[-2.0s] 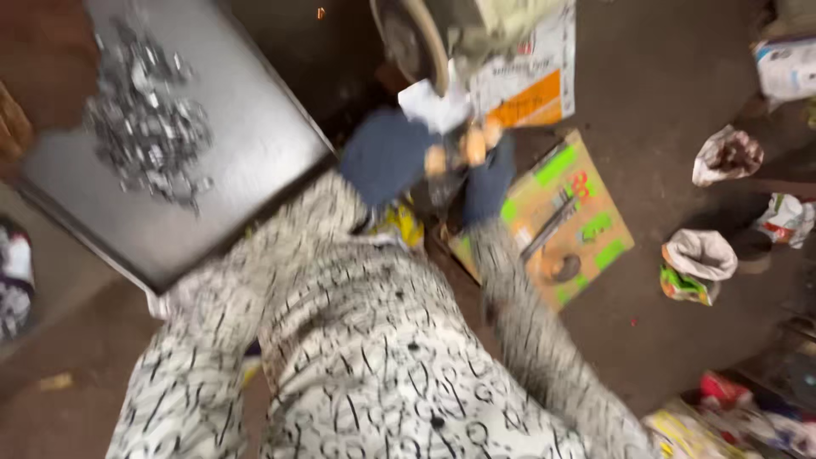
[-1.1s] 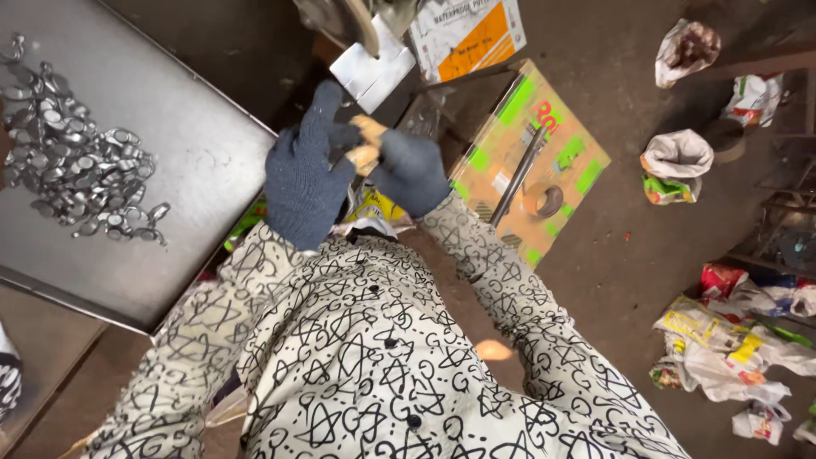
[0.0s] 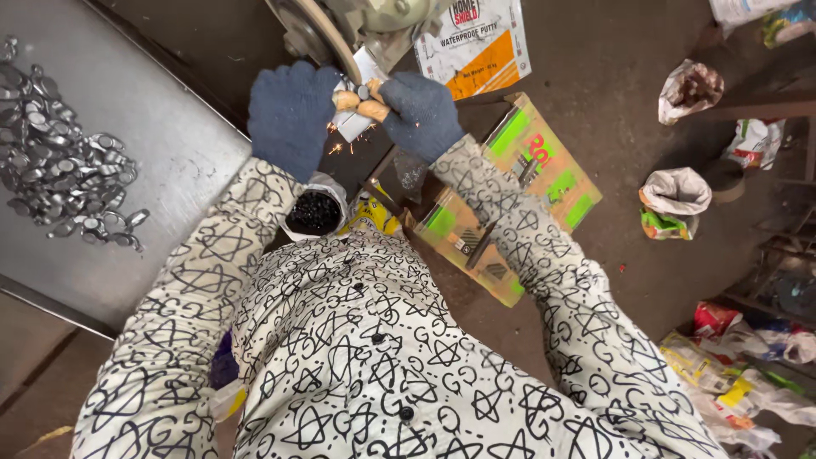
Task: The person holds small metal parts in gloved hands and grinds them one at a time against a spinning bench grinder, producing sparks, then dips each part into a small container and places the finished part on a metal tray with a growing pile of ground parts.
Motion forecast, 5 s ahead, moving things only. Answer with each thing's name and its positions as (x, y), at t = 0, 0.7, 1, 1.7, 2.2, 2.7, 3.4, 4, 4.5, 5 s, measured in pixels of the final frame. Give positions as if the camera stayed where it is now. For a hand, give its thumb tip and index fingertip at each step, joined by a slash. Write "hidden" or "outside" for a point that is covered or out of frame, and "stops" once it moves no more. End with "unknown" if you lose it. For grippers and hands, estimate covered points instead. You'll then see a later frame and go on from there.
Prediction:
small metal part: (362, 92) (349, 209) hidden hidden hidden hidden hidden hidden hidden hidden
small metal part: hidden hidden hidden (364, 169) (375, 100) (402, 155) hidden hidden hidden hidden
small metal part: hidden hidden hidden hidden hidden hidden (356, 129) (368, 102) (356, 246) hidden
left hand: (334, 95)/(333, 69) (245, 96)/(183, 36) (66, 65)/(44, 58) (351, 167)/(357, 149) (357, 95)/(347, 81) (372, 156)/(364, 145) (339, 125)/(326, 94) (345, 121)/(349, 90) (169, 129)/(149, 107) (341, 178)/(347, 151)
right hand: (347, 104)/(364, 85) (371, 187)/(353, 190) (351, 230)/(348, 211) (364, 186)/(367, 163) (358, 110)/(377, 94) (421, 131)/(407, 122) (359, 143)/(371, 121) (366, 104)/(376, 83) (357, 210)/(340, 206) (346, 177)/(346, 159)

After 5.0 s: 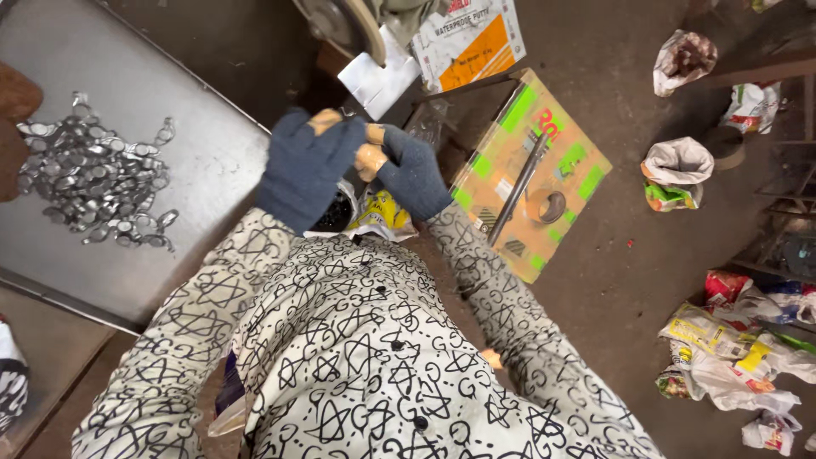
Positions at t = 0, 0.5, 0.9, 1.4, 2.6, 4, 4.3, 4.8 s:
small metal part: hidden (382, 69) (380, 71) (375, 184) hidden hidden hidden hidden
small metal part: hidden hidden hidden hidden hidden (410, 117) (384, 206) hidden
left hand: (355, 150)/(360, 120) (376, 68)/(360, 47) (371, 90)/(363, 78) (190, 190)/(177, 160) (215, 135)/(214, 105) (381, 125)/(375, 111) (158, 143)/(80, 144) (217, 153)/(201, 127)
right hand: (358, 149)/(357, 132) (363, 79)/(382, 59) (378, 57)/(389, 38) (395, 147)/(376, 149) (351, 170)/(341, 174) (409, 88)/(400, 78) (384, 173)/(363, 180) (316, 172)/(307, 177)

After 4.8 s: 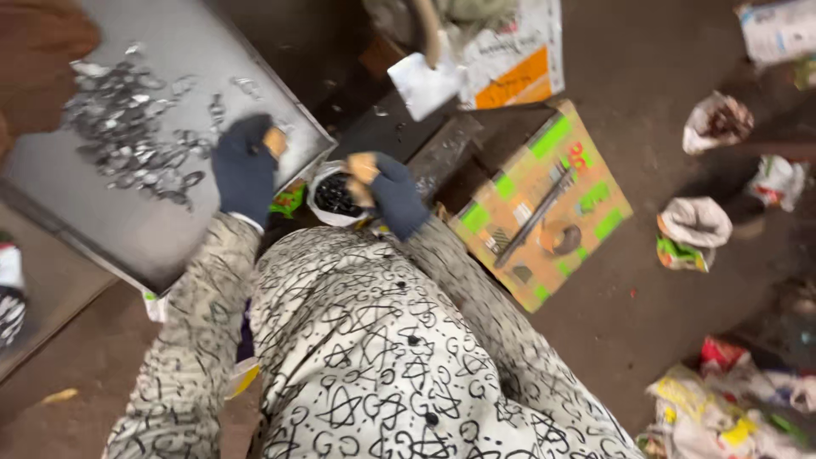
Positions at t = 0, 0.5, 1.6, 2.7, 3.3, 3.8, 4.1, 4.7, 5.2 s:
small metal part: (246, 87) (246, 87) (246, 87) hidden (430, 72) hidden hidden hidden hidden
small metal part: hidden hidden (233, 123) (233, 123) (233, 123) (233, 123) (289, 120) (421, 111) (439, 72)
left hand: (262, 115)/(251, 88) (245, 86)/(223, 62) (422, 86)/(398, 64) (324, 111)/(325, 99) (425, 80)/(407, 63) (410, 105)/(402, 104) (257, 114)/(202, 81) (415, 89)/(410, 92) (424, 75)/(403, 61)
right hand: (352, 153)/(342, 157) (388, 160)/(376, 175) (419, 75)/(442, 62) (366, 171)/(362, 166) (427, 79)/(443, 57) (446, 84)/(450, 66) (370, 190)/(362, 188) (408, 116)/(422, 102) (418, 77)/(438, 58)

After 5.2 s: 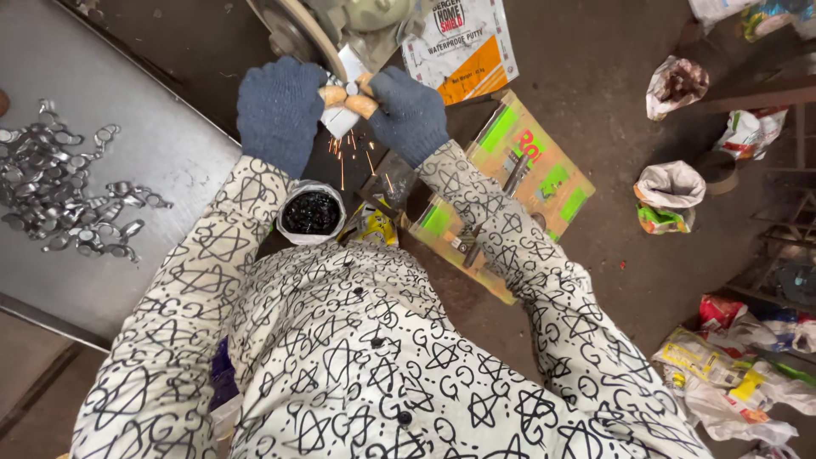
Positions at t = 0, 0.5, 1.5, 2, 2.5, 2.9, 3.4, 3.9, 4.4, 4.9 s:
small metal part: (352, 89) (369, 143) hidden hidden hidden hidden hidden hidden hidden hidden
small metal part: hidden hidden hidden hidden hidden hidden hidden hidden (338, 154) (357, 90)
left hand: (346, 92)/(322, 81) (366, 145)/(353, 136) outside outside outside outside (51, 117)/outside (167, 131)/(146, 96) (325, 154)/(331, 147) (326, 93)/(323, 78)
right hand: (334, 97)/(351, 74) (392, 103)/(382, 91) (345, 211)/(344, 216) (342, 211)/(341, 215) (340, 216)/(339, 219) (339, 216)/(338, 220) (336, 213)/(336, 216) (315, 199)/(321, 173) (333, 176)/(345, 148) (337, 98)/(355, 79)

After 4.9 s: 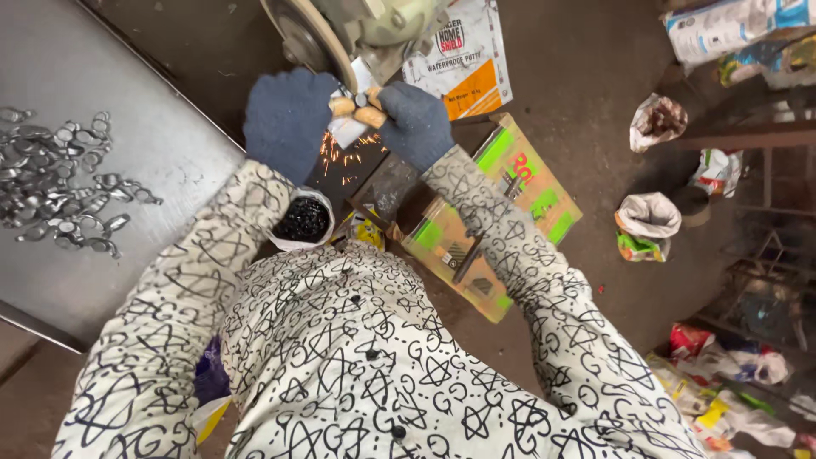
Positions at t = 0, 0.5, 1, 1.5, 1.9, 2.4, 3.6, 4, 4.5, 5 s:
small metal part: (361, 99) (354, 109) (361, 102) (388, 120) (365, 215) hidden hidden hidden hidden hidden
small metal part: hidden hidden hidden hidden hidden (322, 200) (363, 197) hidden hidden hidden
small metal part: hidden hidden hidden hidden hidden hidden hidden hidden (341, 123) (357, 99)
left hand: (328, 100)/(327, 85) (341, 124)/(328, 92) (343, 102)/(325, 93) (353, 155)/(348, 143) (109, 116)/(91, 97) (304, 191)/(313, 186) (325, 167)/(318, 124) (108, 126)/(108, 110) (327, 130)/(326, 97) (330, 94)/(326, 75)
right hand: (342, 106)/(361, 88) (344, 120)/(356, 86) (346, 107)/(369, 90) (377, 108)/(382, 90) (371, 171)/(359, 177) (319, 214)/(328, 192) (375, 157)/(355, 161) (308, 205)/(302, 206) (346, 132)/(357, 106) (338, 108)/(357, 89)

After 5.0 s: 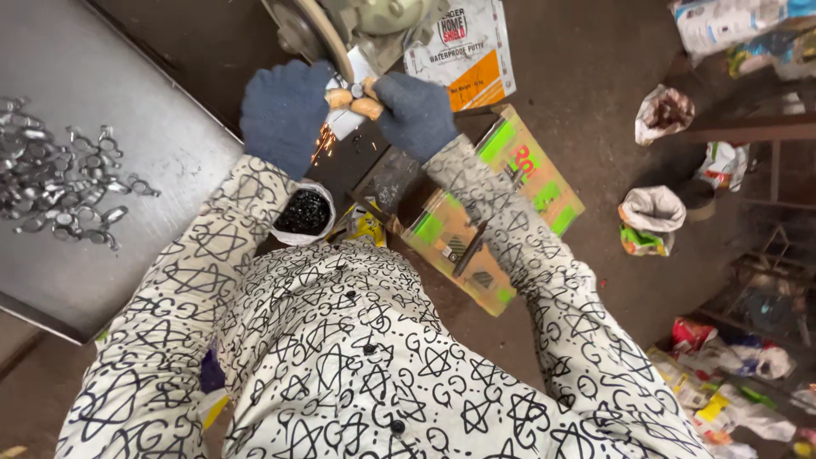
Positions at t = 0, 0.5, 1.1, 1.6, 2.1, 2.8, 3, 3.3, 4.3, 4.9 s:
small metal part: (357, 91) (364, 187) hidden hidden hidden hidden hidden hidden hidden hidden
small metal part: hidden hidden (286, 188) (354, 95) (349, 93) hidden hidden hidden hidden hidden
small metal part: hidden hidden hidden hidden hidden hidden (257, 175) (337, 113) hidden hidden
small metal part: hidden hidden hidden hidden hidden hidden (131, 195) (131, 195) hidden (345, 99)
left hand: (330, 86)/(325, 66) (314, 131)/(299, 106) (269, 155)/(267, 142) (347, 94)/(323, 79) (331, 105)/(330, 89) (169, 146)/(153, 115) (245, 164)/(241, 137) (322, 110)/(318, 76) (162, 182)/(149, 164) (333, 92)/(326, 74)
right hand: (337, 100)/(357, 80) (373, 138)/(352, 141) (286, 205)/(294, 176) (337, 103)/(357, 75) (340, 102)/(353, 79) (306, 198)/(328, 179) (305, 195)/(312, 170) (334, 118)/(352, 100) (325, 191)/(311, 192) (334, 108)/(350, 90)

